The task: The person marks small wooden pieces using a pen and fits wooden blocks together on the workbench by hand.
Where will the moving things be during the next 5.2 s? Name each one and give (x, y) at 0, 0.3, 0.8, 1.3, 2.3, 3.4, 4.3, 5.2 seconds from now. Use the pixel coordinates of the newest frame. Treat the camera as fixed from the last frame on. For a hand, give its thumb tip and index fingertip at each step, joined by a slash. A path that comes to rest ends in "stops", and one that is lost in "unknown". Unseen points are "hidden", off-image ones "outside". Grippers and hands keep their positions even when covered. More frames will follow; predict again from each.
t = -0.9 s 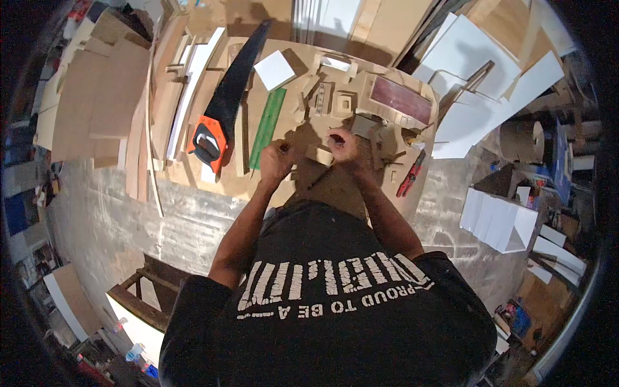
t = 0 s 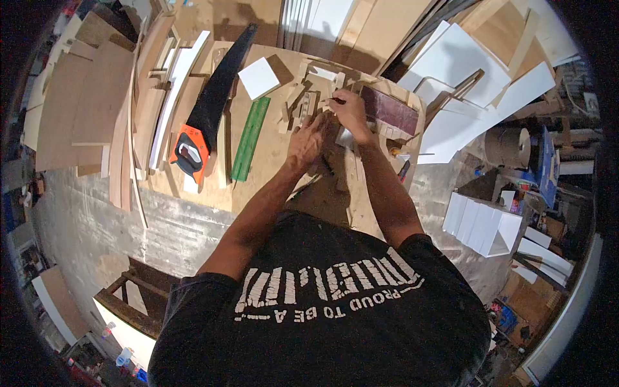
thin dark pen: hidden hidden hidden (317, 132) (324, 123) (325, 110) stops
left hand: (322, 138)/(328, 120) (321, 139)/(329, 120) (322, 139)/(329, 120) (321, 147)/(330, 121) (327, 137)/(330, 121) (326, 124)/(329, 114) (328, 119)/(325, 115) (330, 115)/(326, 112)

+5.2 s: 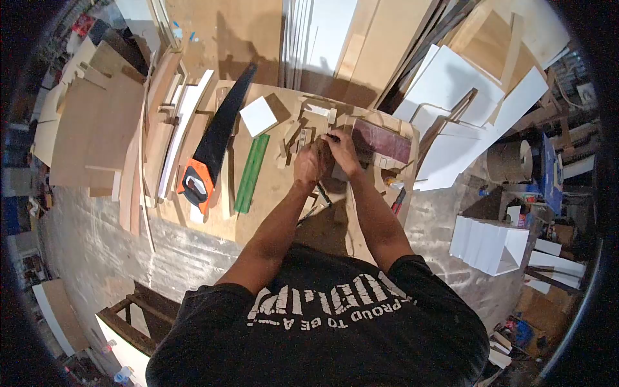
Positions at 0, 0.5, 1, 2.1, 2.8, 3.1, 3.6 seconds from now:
small thin wooden strip: (329, 137) (331, 140) (329, 137) (339, 154) (342, 169) (331, 221) (339, 201)
thin dark pen: (318, 143) (318, 155) hidden hidden hidden (273, 225) (271, 227)
left hand: (324, 150)/(320, 147) (326, 151)/(318, 165) (324, 162)/(320, 171) (254, 229)/(251, 228) (255, 228)/(250, 228) (273, 227)/(268, 216) (271, 225)/(270, 214)
right hand: (323, 136)/(329, 133) (323, 138)/(330, 136) (320, 137)/(327, 134) (335, 153)/(336, 148) (339, 167)/(342, 167) (328, 219)/(331, 218) (332, 198)/(337, 195)

